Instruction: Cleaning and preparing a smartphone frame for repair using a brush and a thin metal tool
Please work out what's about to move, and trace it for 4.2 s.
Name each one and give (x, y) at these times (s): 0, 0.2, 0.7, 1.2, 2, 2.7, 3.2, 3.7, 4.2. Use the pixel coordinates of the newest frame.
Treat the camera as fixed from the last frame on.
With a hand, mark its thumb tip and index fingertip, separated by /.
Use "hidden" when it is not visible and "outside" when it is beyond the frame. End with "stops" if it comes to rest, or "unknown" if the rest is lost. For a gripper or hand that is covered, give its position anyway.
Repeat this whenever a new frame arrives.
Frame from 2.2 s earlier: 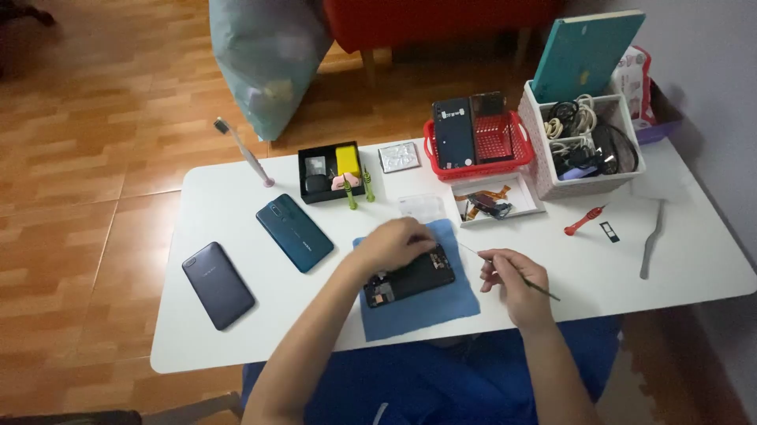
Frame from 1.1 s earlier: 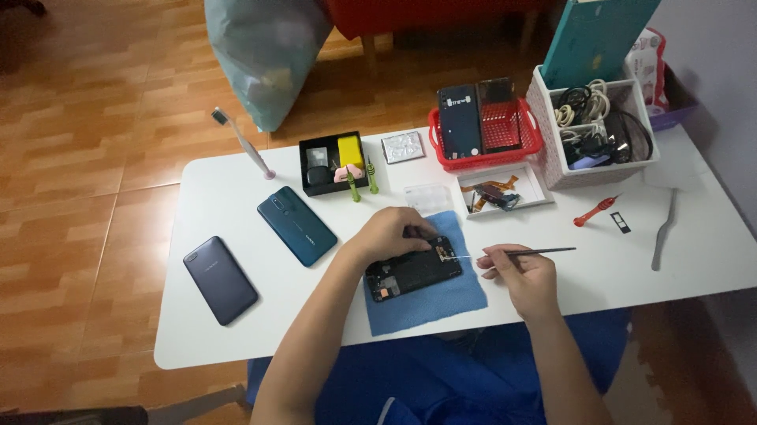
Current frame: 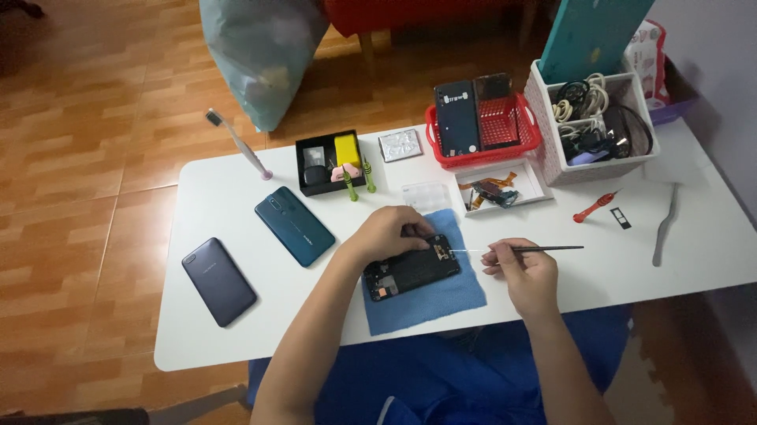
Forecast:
thin black-handled brush: (518, 249) (518, 250) (518, 251) (520, 252) (520, 253) (523, 253) (523, 254) (514, 256) (513, 264)
right hand: (499, 242)/(491, 250) (497, 244)/(489, 253) (497, 246)/(489, 252) (500, 245)/(491, 252) (500, 247)/(491, 254) (504, 247)/(496, 257) (503, 248)/(495, 260) (491, 252)/(483, 263) (484, 257)/(480, 264)

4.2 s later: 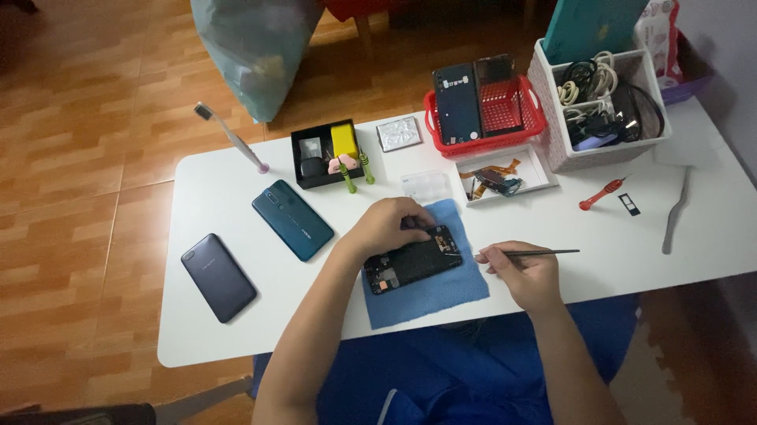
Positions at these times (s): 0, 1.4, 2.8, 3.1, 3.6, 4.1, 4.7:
thin black-handled brush: (517, 254) (514, 255) (507, 260) (507, 259) (510, 257) (514, 238) (513, 241)
right hand: (487, 247)/(483, 255) (483, 247)/(476, 243) (476, 247)/(472, 246) (479, 245)/(473, 246) (482, 244)/(476, 248) (492, 231)/(479, 240) (490, 234)/(476, 242)

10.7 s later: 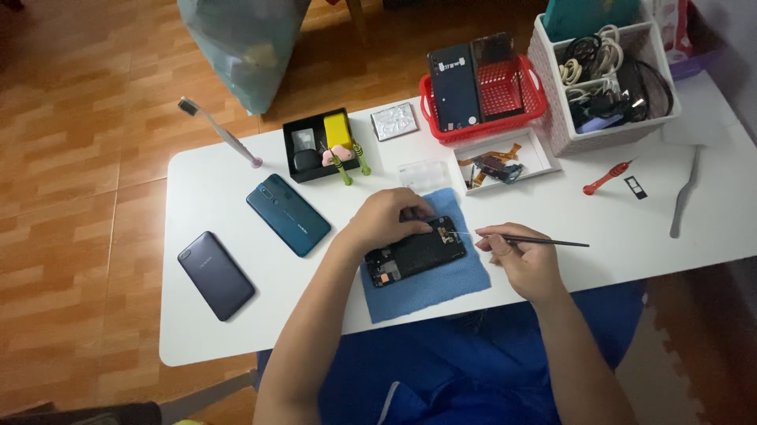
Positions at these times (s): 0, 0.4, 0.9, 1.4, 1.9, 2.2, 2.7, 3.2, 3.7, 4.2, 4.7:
thin black-handled brush: (522, 238) (515, 240) (514, 249) (516, 250) (514, 247) (511, 247) (510, 253) (503, 259) (491, 273) stops
right hand: (490, 235)/(479, 237) (485, 235)/(476, 239) (480, 239)/(470, 237) (481, 239)/(471, 236) (481, 237)/(470, 234) (477, 237)/(471, 234) (474, 238)/(465, 236) (471, 242)/(461, 239) (465, 250)/(456, 247) stops

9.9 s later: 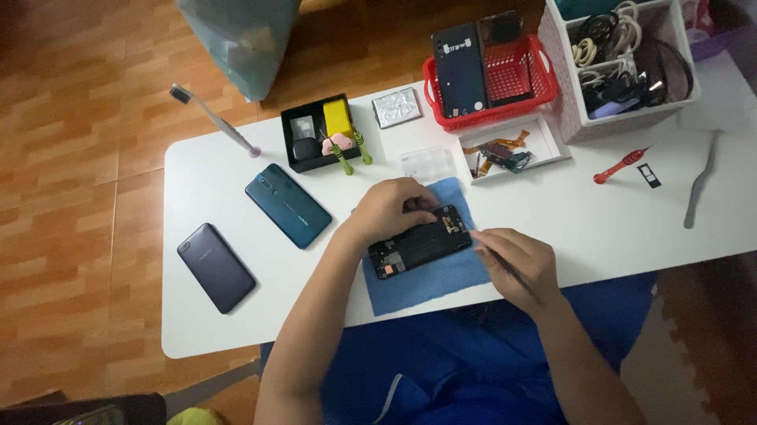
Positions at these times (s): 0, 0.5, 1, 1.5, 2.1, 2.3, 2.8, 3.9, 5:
thin black-handled brush: (504, 263) (576, 228) (685, 288) (613, 259) (590, 231) (592, 237) (599, 276) (565, 190) (560, 188)
thin metal pry tool: hidden hidden hidden hidden (536, 214) (536, 214) (536, 214) (536, 214) (530, 229)
right hand: (478, 241)/(470, 237) (555, 226)/(542, 249) (681, 245)/(661, 232) (589, 236)/(597, 233) (580, 224)/(576, 200) (588, 235)/(575, 214) (592, 268)/(575, 253) (552, 219)/(556, 192) (522, 228)/(518, 219)

